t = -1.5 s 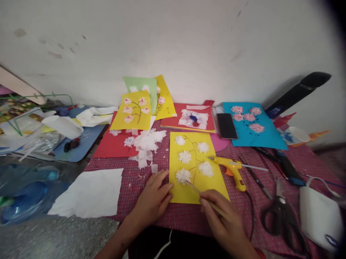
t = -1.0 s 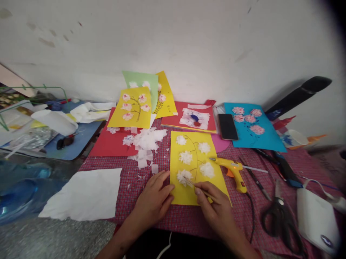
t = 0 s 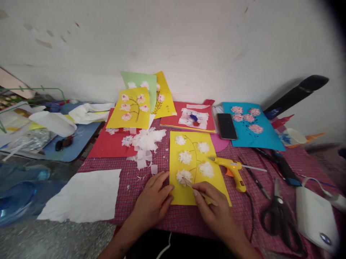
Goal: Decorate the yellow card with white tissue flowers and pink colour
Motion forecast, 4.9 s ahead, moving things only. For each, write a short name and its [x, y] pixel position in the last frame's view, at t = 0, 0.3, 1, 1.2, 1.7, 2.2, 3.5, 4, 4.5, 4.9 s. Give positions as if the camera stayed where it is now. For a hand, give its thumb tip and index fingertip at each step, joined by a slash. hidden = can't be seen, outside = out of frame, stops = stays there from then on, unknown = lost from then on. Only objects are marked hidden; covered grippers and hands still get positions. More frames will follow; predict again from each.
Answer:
thin wooden stick: [204, 195] [204, 195] [204, 194] [202, 195] [217, 210] [216, 205] stops
yellow hot glue gun: [232, 168] [232, 168] [232, 168] [232, 168] [232, 168] [232, 170] [213, 174] [204, 173] [201, 173] [201, 173]
left hand: [168, 196]/[173, 189] [168, 195]/[173, 189] [168, 196]/[174, 189] [168, 196]/[173, 189] [167, 194]/[170, 195] [164, 193]/[173, 192] [175, 199]/[178, 200] [175, 199]/[178, 199] [175, 199]/[178, 200] [167, 195]/[172, 192]
right hand: [197, 192]/[193, 191] [198, 192]/[194, 190] [196, 191]/[193, 191] [197, 195]/[193, 193] [217, 226]/[213, 207] [242, 189]/[244, 185] [212, 183]/[216, 185] [207, 181]/[204, 179] [204, 180]/[200, 179] [204, 180]/[200, 178]

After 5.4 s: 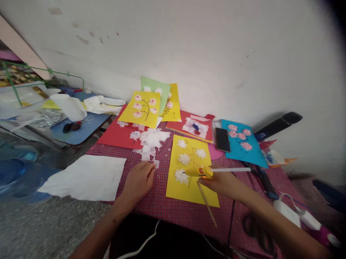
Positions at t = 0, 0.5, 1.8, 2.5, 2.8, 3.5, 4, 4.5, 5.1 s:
yellow hot glue gun: [201, 173] [204, 176] [196, 172] [196, 172] [201, 172] [213, 174] [211, 180] [235, 175] [222, 172]
small white tissue square: [156, 164] [157, 167] [172, 184] [171, 184] [171, 184] [171, 184] [170, 184] [171, 184] [170, 180]
left hand: [154, 170]/[157, 169] [156, 166]/[154, 169] [169, 184]/[171, 186] [167, 184]/[172, 185] [167, 184]/[172, 185] [167, 184]/[171, 185] [168, 184]/[171, 185] [167, 184]/[171, 185] [169, 180]/[172, 181]
right hand: [201, 179]/[199, 178] [204, 181]/[201, 180] [198, 177]/[195, 175] [199, 176]/[196, 175] [202, 178]/[200, 177] [213, 182]/[212, 183] [215, 188]/[215, 191] [231, 184]/[231, 183] [224, 181]/[228, 182]

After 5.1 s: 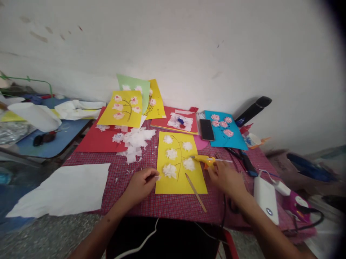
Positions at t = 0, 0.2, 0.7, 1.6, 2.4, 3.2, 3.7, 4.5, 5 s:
thin wooden stick: [195, 192] [195, 190] [193, 195] [182, 192] [183, 168] [177, 161] [177, 163] [210, 201] [206, 205]
small white tissue square: [158, 177] [160, 179] [164, 179] [167, 184] [173, 171] [169, 170] stops
left hand: [156, 177]/[159, 178] [160, 177]/[162, 177] [164, 178]/[166, 178] [167, 185]/[169, 182] [171, 174]/[173, 176] [165, 167]/[167, 171] [162, 169]/[167, 169] [148, 176]/[152, 178] [168, 175]/[170, 170]
right hand: [210, 168]/[214, 169] [197, 193]/[199, 193] [198, 199]/[189, 194] [184, 196]/[179, 193] [176, 166]/[176, 171] [171, 161]/[174, 167] [171, 163]/[173, 168] [209, 204]/[206, 199] [202, 206]/[200, 203]

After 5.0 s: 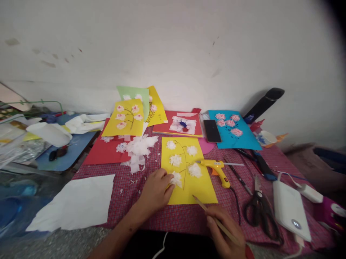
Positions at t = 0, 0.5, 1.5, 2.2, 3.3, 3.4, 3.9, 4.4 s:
thin wooden stick: [215, 219] [215, 220] [223, 219] [208, 201] [180, 196] [177, 195] [161, 183] [161, 183]
left hand: [172, 185]/[174, 179] [173, 188]/[176, 182] [166, 188]/[170, 184] [137, 195]/[143, 190] [142, 198]/[145, 195] [142, 198]/[145, 190] [146, 193]/[150, 187] [156, 174]/[157, 178]
right hand: [211, 219]/[208, 216] [211, 219]/[208, 217] [221, 223]/[216, 217] [205, 216]/[204, 199] unknown

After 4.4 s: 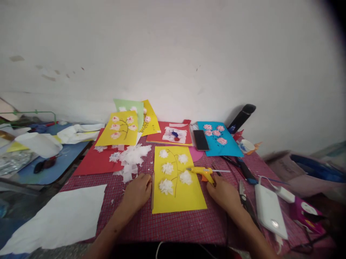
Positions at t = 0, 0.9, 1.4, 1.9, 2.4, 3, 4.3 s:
thin wooden stick: [153, 191] [153, 191] [153, 191] [153, 191] [153, 182] [148, 184] [137, 178]
yellow hot glue gun: [204, 173] [198, 158] stops
left hand: [149, 182]/[150, 186] [147, 185]/[147, 189] [149, 189]/[149, 190] [151, 182]/[149, 186] [150, 183]/[150, 184] [147, 180]/[145, 184] [140, 173]/[143, 174]
right hand: [211, 183]/[212, 181] [200, 165]/[205, 165] [199, 198]/[197, 194] [201, 207]/[196, 207] [205, 210]/[199, 210] [205, 208]/[203, 213] [195, 214]/[191, 214]

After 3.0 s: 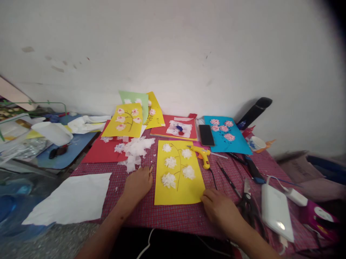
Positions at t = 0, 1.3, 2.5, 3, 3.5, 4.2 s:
thin wooden stick: [150, 175] [139, 169] [138, 164] stops
left hand: [149, 172]/[148, 175] [143, 164]/[145, 165] [141, 170]/[145, 165] [143, 168]/[145, 165] [145, 168]/[146, 166] [146, 171]/[148, 168]
right hand: [206, 202]/[204, 206] [194, 207]/[191, 207] stops

